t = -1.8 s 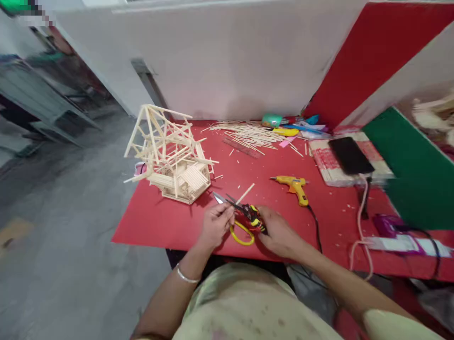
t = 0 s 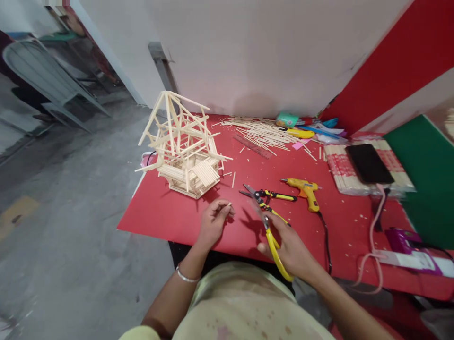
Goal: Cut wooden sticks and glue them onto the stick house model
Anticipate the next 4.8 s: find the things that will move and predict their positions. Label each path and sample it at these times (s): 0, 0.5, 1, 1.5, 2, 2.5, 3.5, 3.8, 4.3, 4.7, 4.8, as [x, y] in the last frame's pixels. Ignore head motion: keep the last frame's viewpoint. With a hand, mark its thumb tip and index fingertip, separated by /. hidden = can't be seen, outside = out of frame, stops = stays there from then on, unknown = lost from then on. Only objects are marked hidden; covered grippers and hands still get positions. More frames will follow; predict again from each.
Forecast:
scissors with yellow and red handles: [270, 236] [258, 233] [257, 232] [259, 233] [257, 233] [256, 234] [244, 220] stops
yellow hot glue gun: [304, 190] [304, 190] [304, 190] [304, 190] [304, 190] [304, 190] [304, 190] [304, 190] [305, 187] [310, 184] [311, 183]
thin wooden stick: [228, 206] hidden hidden hidden hidden hidden [227, 204] [228, 205] [229, 211] [210, 205] [202, 201]
left hand: [230, 207]/[230, 207] [234, 212]/[236, 211] [234, 213]/[237, 211] [239, 213]/[240, 214] [237, 213]/[239, 219] [236, 212]/[237, 222] [220, 206]/[230, 205] [225, 205]/[230, 204] [230, 208]/[225, 207] [215, 210]/[214, 209] [209, 208]/[209, 206]
right hand: [259, 242]/[262, 213] [249, 238]/[250, 215] [249, 237]/[250, 216] [250, 240]/[252, 219] [250, 239]/[251, 225] [248, 239]/[250, 224] [256, 215]/[255, 211] [254, 216]/[252, 213] [308, 201]/[315, 192] unknown

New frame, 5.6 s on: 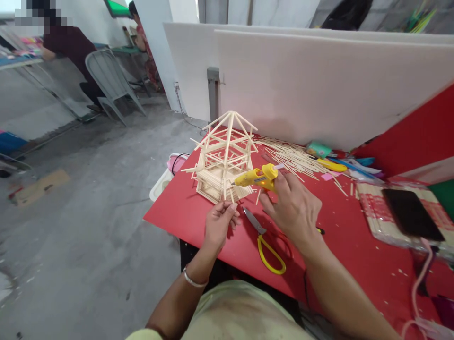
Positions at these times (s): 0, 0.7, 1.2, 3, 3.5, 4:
yellow hot glue gun: [260, 177] [255, 179] [254, 177] [327, 211] stops
left hand: [234, 205]/[235, 208] [234, 205]/[235, 208] [234, 203]/[235, 206] [235, 193]/[235, 200] stops
right hand: [265, 190]/[272, 172] [264, 189]/[269, 174] [265, 187]/[269, 173] [326, 220]/[328, 219] [266, 204]/[262, 202] [246, 196]/[235, 180]

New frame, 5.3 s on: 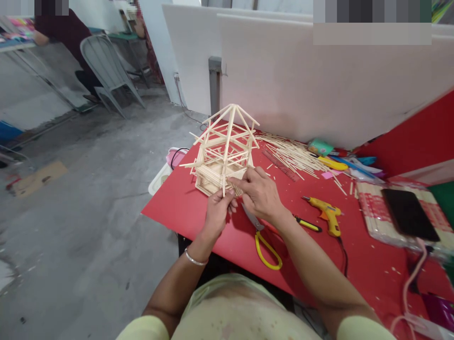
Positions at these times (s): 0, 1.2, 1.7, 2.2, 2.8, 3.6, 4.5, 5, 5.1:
thin wooden stick: [258, 194] [258, 194] [258, 194] [258, 194] [258, 194] [258, 194] [262, 192] [251, 205] [245, 204]
left hand: [233, 191]/[234, 200] [233, 191]/[234, 199] [232, 191]/[234, 199] [232, 192]/[235, 198] [227, 195]/[231, 201] [253, 213]/[251, 219] [248, 213]/[245, 219] [239, 203]/[237, 204] [237, 200]/[234, 201]
right hand: [243, 190]/[229, 180] [243, 190]/[229, 180] [243, 190]/[229, 180] [244, 191]/[229, 179] [255, 190]/[242, 174] [292, 232]/[283, 225] [269, 193]/[272, 193] [262, 220]/[257, 217] [256, 218]/[251, 214]

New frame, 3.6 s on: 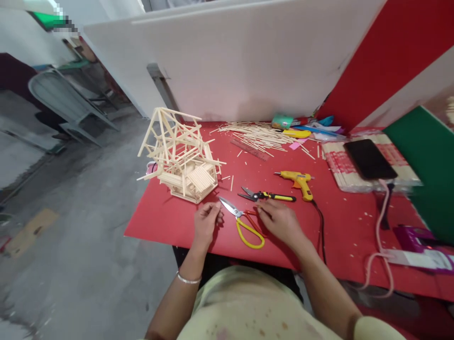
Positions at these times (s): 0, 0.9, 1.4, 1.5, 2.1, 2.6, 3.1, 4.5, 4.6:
black and yellow snips: [265, 197] [265, 197] [265, 197] [265, 197] [265, 197] [265, 197] [265, 197] [258, 210] [255, 212]
thin wooden stick: [232, 183] [234, 181] [203, 198] [196, 199] [187, 187] [186, 186] [189, 189] [234, 205] [232, 208]
left hand: [219, 203]/[221, 209] [214, 204]/[215, 211] [199, 198]/[201, 200] [195, 196]/[197, 198] [192, 189]/[194, 197] [192, 188]/[193, 196] [192, 193]/[194, 198] [233, 210]/[237, 210] [232, 210]/[236, 212]
right hand: [262, 209]/[255, 206] [241, 179]/[244, 179] [220, 208]/[217, 207] [213, 208]/[209, 206] [202, 200]/[197, 197] [200, 198]/[198, 195] [203, 203]/[201, 201] [271, 221]/[263, 201] [265, 220]/[258, 202]

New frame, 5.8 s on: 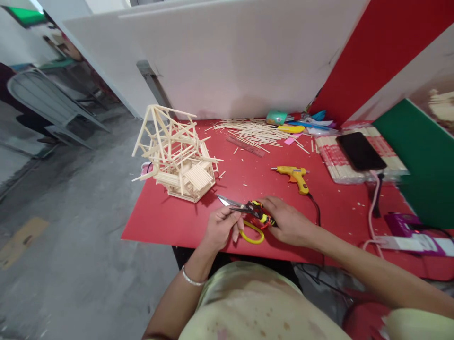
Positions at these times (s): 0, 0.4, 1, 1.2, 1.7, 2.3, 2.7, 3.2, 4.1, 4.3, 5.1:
black and yellow snips: [258, 212] [255, 213] [257, 215] [258, 214] [259, 217] [261, 224] [256, 209] [260, 197] [254, 196] stops
thin wooden stick: hidden hidden hidden hidden [228, 206] [228, 209] [226, 209] [226, 204] [209, 205] [203, 204] [193, 188]
left hand: [240, 212]/[243, 218] [237, 212]/[242, 216] [235, 214]/[240, 219] [233, 209]/[238, 214] [230, 207]/[232, 213] [230, 208]/[232, 215] [229, 206]/[232, 215] [224, 206]/[225, 205] [203, 207]/[204, 204] [195, 205]/[197, 201] [190, 185]/[190, 195]
right hand: [268, 222]/[256, 204] [265, 223]/[254, 206] [263, 224]/[256, 212] [267, 224]/[255, 207] [271, 226]/[263, 219] [271, 240]/[263, 237] [271, 213]/[269, 205] [260, 205]/[269, 189] [222, 208]/[220, 208] [215, 211]/[211, 211] [199, 195]/[198, 194]

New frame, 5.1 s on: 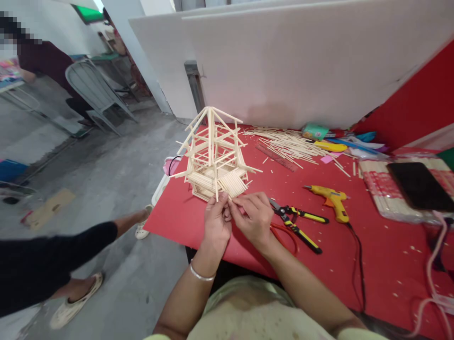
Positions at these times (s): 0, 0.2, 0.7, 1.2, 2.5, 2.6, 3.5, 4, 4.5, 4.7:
black and yellow snips: [292, 217] [292, 217] [292, 217] [292, 217] [295, 233] [293, 233] stops
left hand: [227, 193]/[223, 202] [227, 193]/[223, 202] [228, 194]/[223, 201] [227, 201]/[223, 207] [271, 231]/[274, 227] [270, 232]/[274, 229] [276, 234]/[275, 239] [277, 233]/[279, 239] [279, 238]/[280, 241] [280, 239]/[279, 242]
right hand: [234, 204]/[232, 204] [234, 203]/[233, 203] [234, 203]/[236, 202] [235, 215]/[232, 212] [299, 242]/[294, 220] [296, 242]/[291, 220] [294, 243]/[286, 224] stops

